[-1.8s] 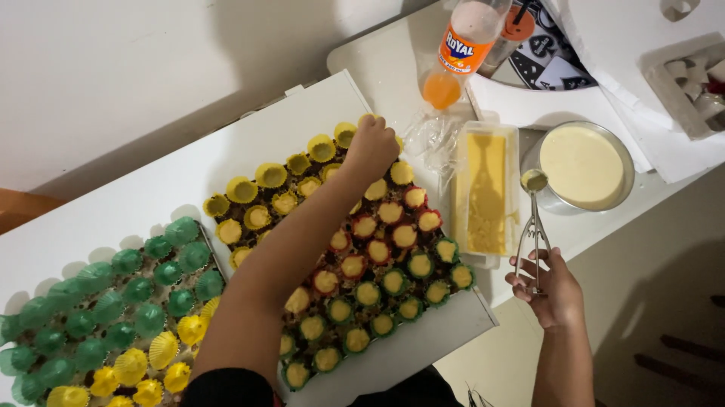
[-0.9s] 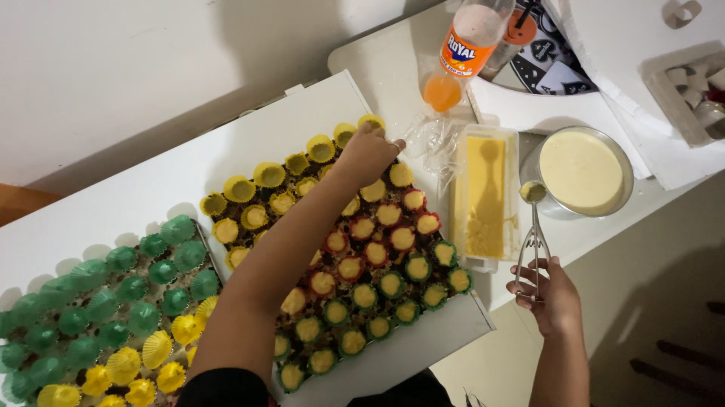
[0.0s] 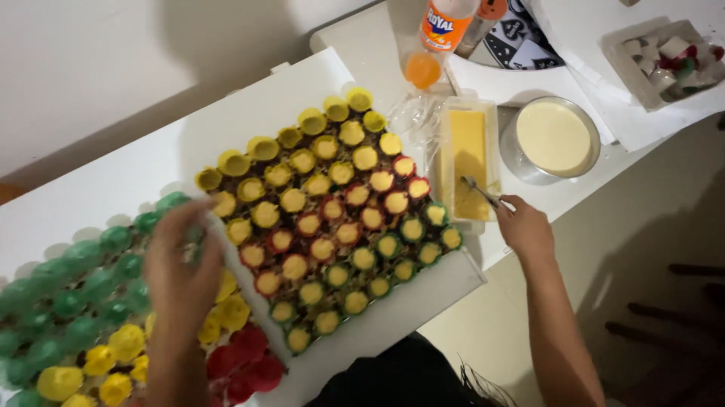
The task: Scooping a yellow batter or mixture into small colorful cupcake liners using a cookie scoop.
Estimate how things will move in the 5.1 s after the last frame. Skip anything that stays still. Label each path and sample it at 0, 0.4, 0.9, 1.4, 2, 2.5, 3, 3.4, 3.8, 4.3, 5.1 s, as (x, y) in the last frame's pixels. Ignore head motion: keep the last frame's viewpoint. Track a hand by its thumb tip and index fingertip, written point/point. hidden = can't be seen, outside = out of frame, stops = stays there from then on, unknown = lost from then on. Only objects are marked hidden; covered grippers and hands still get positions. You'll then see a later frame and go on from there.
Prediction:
metal cookie scoop: (491, 199) (496, 199) (473, 200) (499, 211) (498, 225) (505, 227) (493, 232) (497, 234) (497, 234) (488, 174) (406, 137)
left hand: (214, 233)/(207, 206) (149, 351)/(139, 343) (173, 321)/(158, 311) (172, 329)/(159, 317) (192, 333)/(181, 316) (202, 331)/(193, 312) (219, 333)/(216, 316) (223, 341)/(221, 325) (225, 340)/(221, 324) (214, 346)/(211, 329) (199, 351)/(194, 335)
right hand: (499, 205)/(502, 200) (508, 197)/(503, 203) (484, 202)/(483, 207) (527, 221)/(507, 224) (524, 235)/(510, 241) (530, 241)/(516, 246) (518, 243)/(498, 246) (518, 248)/(499, 252) (516, 243)/(503, 253) (506, 182)/(488, 190) (418, 149)/(424, 157)

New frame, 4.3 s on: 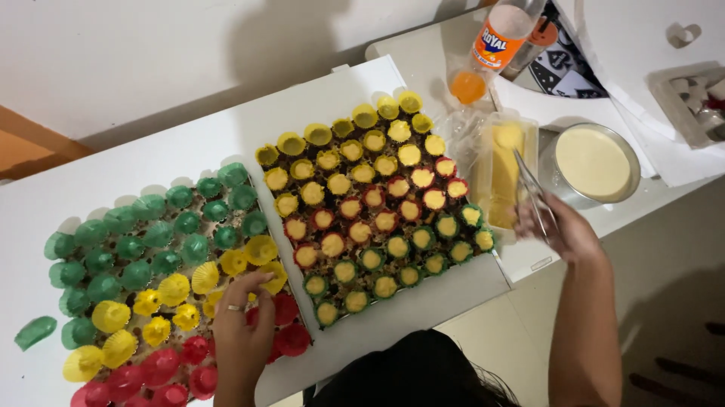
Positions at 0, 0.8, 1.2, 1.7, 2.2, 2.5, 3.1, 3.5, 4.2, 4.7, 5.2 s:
metal cookie scoop: (529, 185) (455, 140) (454, 139) (454, 139) (451, 141) (455, 132) (455, 137) (455, 139) (459, 146) (444, 121) (436, 116)
left hand: (265, 293)/(265, 277) (250, 297)/(248, 282) (251, 297)/(248, 282) (252, 299)/(247, 285) (248, 299)/(246, 285) (249, 299)/(245, 285) (247, 298)/(244, 283) (240, 297)/(238, 284) stops
right hand: (547, 194)/(527, 201) (466, 152)/(469, 161) (465, 151)/(468, 161) (464, 152)/(466, 163) (460, 153)/(465, 161) (466, 146)/(471, 158) (464, 150)/(468, 160) (468, 148)/(464, 168) (476, 147)/(468, 165) (460, 122)/(452, 140) (444, 130)/(452, 138)

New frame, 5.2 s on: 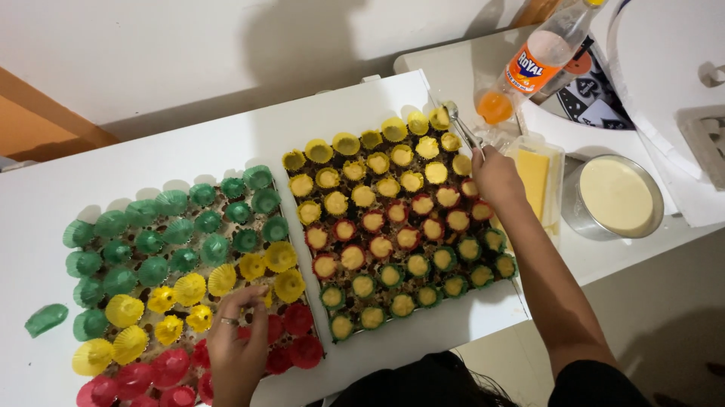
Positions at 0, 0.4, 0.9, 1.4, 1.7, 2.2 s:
metal cookie scoop: (468, 136) (467, 134) (466, 131) (474, 131) (486, 146) (554, 248)
left hand: (261, 304)/(260, 290) (259, 303)/(258, 289) (257, 303)/(257, 292) (259, 303)/(258, 291) (260, 303)/(259, 291) (255, 281)/(252, 271)
right hand: (475, 150)/(481, 158) (472, 151)/(482, 158) (473, 148)/(483, 156) (482, 144)/(482, 159) (503, 154)/(492, 167) (563, 255)/(564, 248)

